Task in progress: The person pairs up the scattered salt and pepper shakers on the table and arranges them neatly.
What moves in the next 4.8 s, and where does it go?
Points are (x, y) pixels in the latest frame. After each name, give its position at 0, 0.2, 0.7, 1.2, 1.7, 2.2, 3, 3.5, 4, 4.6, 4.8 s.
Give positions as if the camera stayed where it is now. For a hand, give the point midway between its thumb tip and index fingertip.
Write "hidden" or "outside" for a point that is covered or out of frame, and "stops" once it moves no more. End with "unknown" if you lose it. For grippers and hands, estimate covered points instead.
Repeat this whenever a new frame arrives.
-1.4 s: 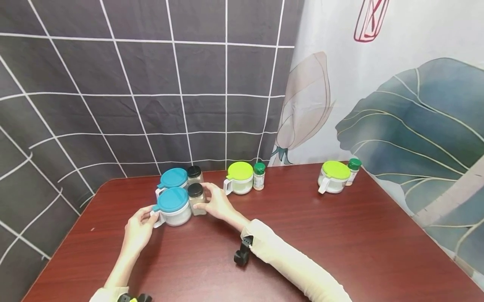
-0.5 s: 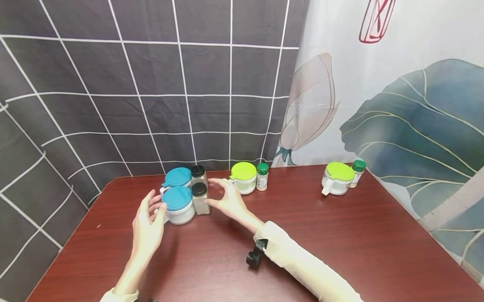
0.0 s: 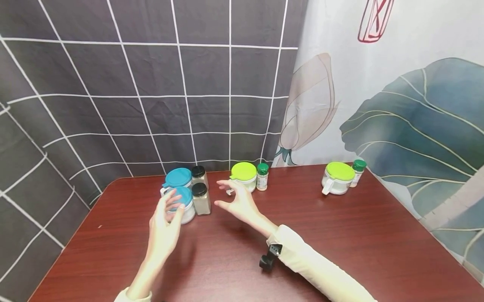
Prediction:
left hand: (181, 198) (190, 199) (211, 200) (222, 195) (232, 192) (244, 189) (261, 189) (276, 190) (284, 191) (292, 190) (294, 191)
right hand: (219, 193) (224, 194) (238, 192) (255, 190) (270, 188) (281, 186) (302, 181) (311, 179) (319, 181) (330, 177) (333, 177)

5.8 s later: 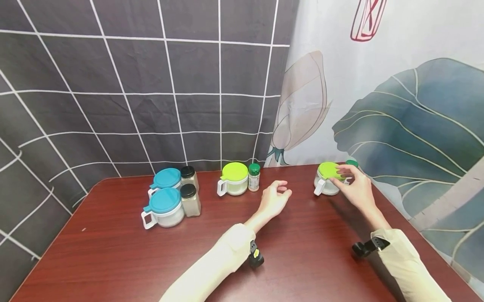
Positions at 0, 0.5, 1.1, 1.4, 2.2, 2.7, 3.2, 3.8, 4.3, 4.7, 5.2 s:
left hand: (293, 187) (298, 186) (300, 185) (304, 186) (306, 188) (313, 185) (318, 185) (325, 188) (326, 187) (327, 190) (329, 193)
right hand: (340, 173) (347, 171) (355, 168) (358, 169) (358, 170) (360, 166) (361, 167) (360, 168) (359, 170) (357, 170) (355, 172)

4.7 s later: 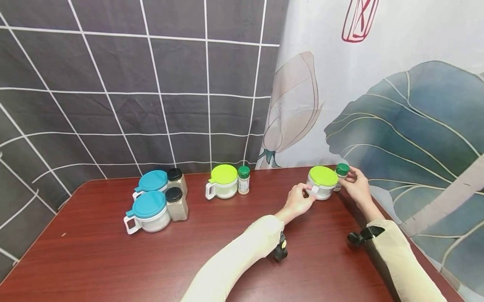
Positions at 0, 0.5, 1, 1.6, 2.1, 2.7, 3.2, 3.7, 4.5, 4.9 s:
white pot with lime green lid: (322, 182) (321, 184) (318, 184) (316, 186) (315, 186) (314, 187) (310, 187) (306, 186) (298, 190) (295, 192)
small shaker with green cap: (340, 176) (340, 178) (340, 178) (340, 179) (340, 180) (340, 180) (336, 180) (334, 180) (330, 183) (326, 184)
left hand: (318, 194) (319, 196) (312, 191) (307, 187) (307, 191) (306, 192) (303, 192) (298, 191) (289, 197) (285, 198)
right hand: (348, 173) (347, 175) (348, 176) (347, 179) (347, 180) (347, 180) (344, 178) (340, 179) (336, 182) (331, 182)

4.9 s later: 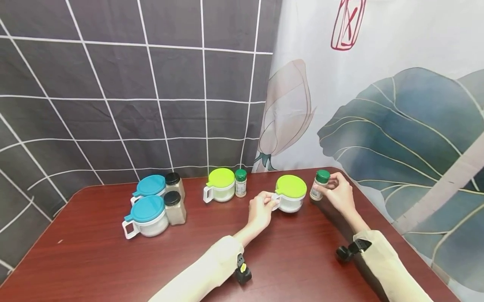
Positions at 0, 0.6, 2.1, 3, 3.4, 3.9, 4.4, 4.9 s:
white pot with lime green lid: (290, 193) (280, 195) (257, 199) (245, 201) (240, 201) (235, 202) (231, 204) (227, 205)
small shaker with green cap: (320, 185) (312, 187) (297, 193) (282, 197) (275, 197) (267, 197) (260, 197) (253, 199)
left hand: (281, 199) (271, 203) (247, 207) (234, 209) (229, 210) (224, 211) (220, 213) (215, 214)
right hand: (325, 183) (318, 185) (302, 191) (287, 194) (280, 194) (271, 195) (264, 196) (256, 198)

